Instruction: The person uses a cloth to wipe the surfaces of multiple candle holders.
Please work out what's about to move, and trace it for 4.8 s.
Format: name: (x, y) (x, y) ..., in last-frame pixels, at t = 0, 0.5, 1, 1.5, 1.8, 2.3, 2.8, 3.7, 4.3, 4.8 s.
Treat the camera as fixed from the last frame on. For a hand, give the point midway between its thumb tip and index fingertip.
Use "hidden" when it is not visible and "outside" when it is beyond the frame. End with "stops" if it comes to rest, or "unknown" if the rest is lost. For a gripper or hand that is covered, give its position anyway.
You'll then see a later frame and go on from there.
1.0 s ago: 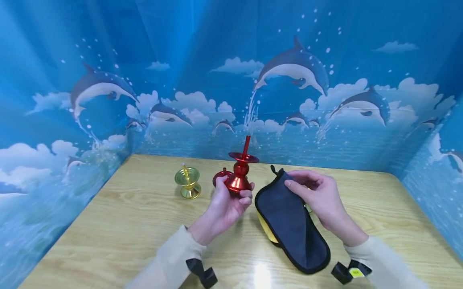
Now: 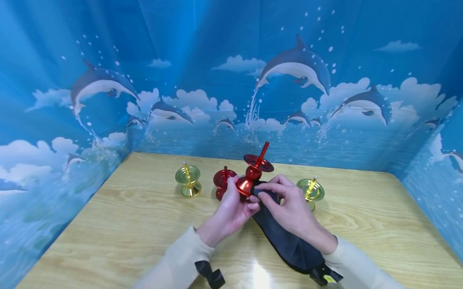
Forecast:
red metallic candle holder: (253, 173) (258, 172) (258, 172) (257, 173) (253, 171) (258, 178) (264, 187) (264, 192) (263, 192) (268, 189)
dark gray and yellow cloth: (287, 233) (284, 233) (282, 233) (283, 235) (285, 235) (288, 235) (290, 236) (293, 234) (311, 231) (345, 222)
left hand: (246, 176) (242, 173) (245, 174) (246, 173) (244, 173) (249, 180) (260, 185) (267, 192) (266, 188) (269, 187)
right hand: (258, 191) (260, 189) (261, 189) (261, 193) (268, 197) (279, 192) (282, 193) (290, 193) (331, 191) (382, 177)

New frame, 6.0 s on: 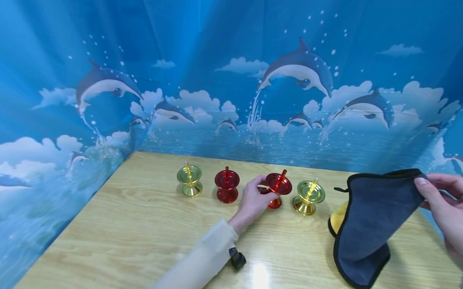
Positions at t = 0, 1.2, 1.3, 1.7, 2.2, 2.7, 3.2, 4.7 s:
red metallic candle holder: (227, 185) (227, 185) (227, 185) (227, 185) (227, 185) (227, 185) (228, 187) (244, 189)
dark gray and yellow cloth: (370, 222) (358, 234) (359, 234) (359, 235) (356, 239) (354, 243) (354, 239) (321, 229)
left hand: (277, 188) (267, 194) (265, 197) (253, 206) (224, 183) (225, 179) (230, 184) (248, 189)
right hand: (423, 177) (379, 193) (378, 195) (376, 193) (360, 197) (350, 208) (357, 201) (349, 192)

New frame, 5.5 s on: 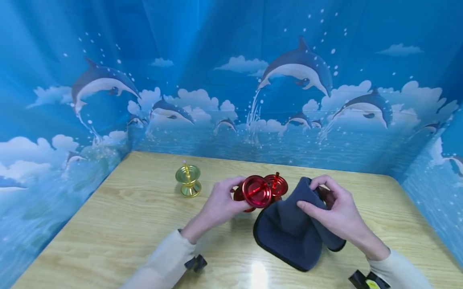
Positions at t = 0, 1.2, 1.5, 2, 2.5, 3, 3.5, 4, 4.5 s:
dark gray and yellow cloth: (297, 226) (278, 234) (278, 234) (278, 238) (278, 237) (275, 237) (275, 237) (274, 234) (275, 233)
left hand: (257, 193) (262, 204) (262, 206) (264, 204) (262, 204) (262, 203) (260, 202) (260, 207) (263, 206)
right hand: (307, 196) (287, 199) (286, 200) (276, 198) (286, 194) (281, 194) (282, 197) (288, 192) (284, 191)

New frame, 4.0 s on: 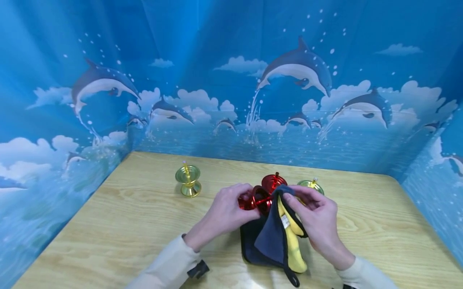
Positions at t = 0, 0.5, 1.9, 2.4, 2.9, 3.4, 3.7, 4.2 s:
right hand: (287, 192) (284, 191) (268, 199) (273, 198) (281, 197) (282, 196) (279, 194) (278, 193)

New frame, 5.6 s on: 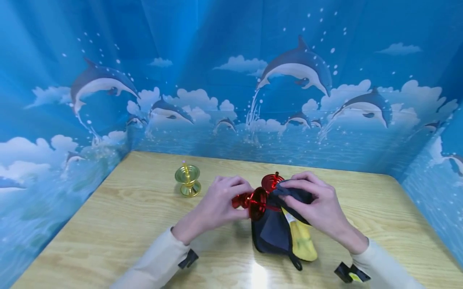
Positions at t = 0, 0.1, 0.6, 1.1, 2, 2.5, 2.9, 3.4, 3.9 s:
red metallic candle holder: (248, 201) (250, 206) (248, 213) (248, 213) (251, 215) (251, 212) (249, 207) (247, 199) (244, 195)
dark gray and yellow cloth: (284, 224) (286, 221) (283, 232) (284, 231) (286, 237) (285, 236) (285, 236) (284, 242) (277, 241)
left hand: (256, 205) (257, 208) (260, 218) (259, 218) (261, 221) (261, 216) (257, 207) (253, 201) (249, 198)
right hand: (281, 194) (281, 194) (270, 212) (270, 215) (270, 218) (267, 214) (269, 209) (265, 211) (264, 206)

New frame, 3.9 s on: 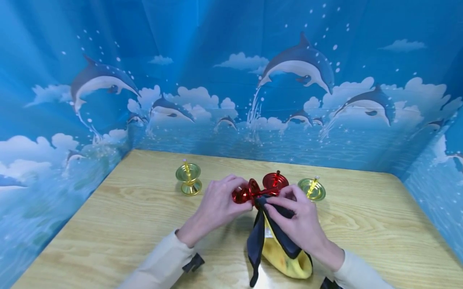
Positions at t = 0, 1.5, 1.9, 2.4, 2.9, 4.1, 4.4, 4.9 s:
red metallic candle holder: (245, 193) (246, 195) (246, 196) (247, 195) (245, 193) (246, 201) (247, 205) (251, 211)
left hand: (250, 197) (249, 195) (250, 196) (250, 195) (250, 194) (253, 206) (256, 209) (262, 217)

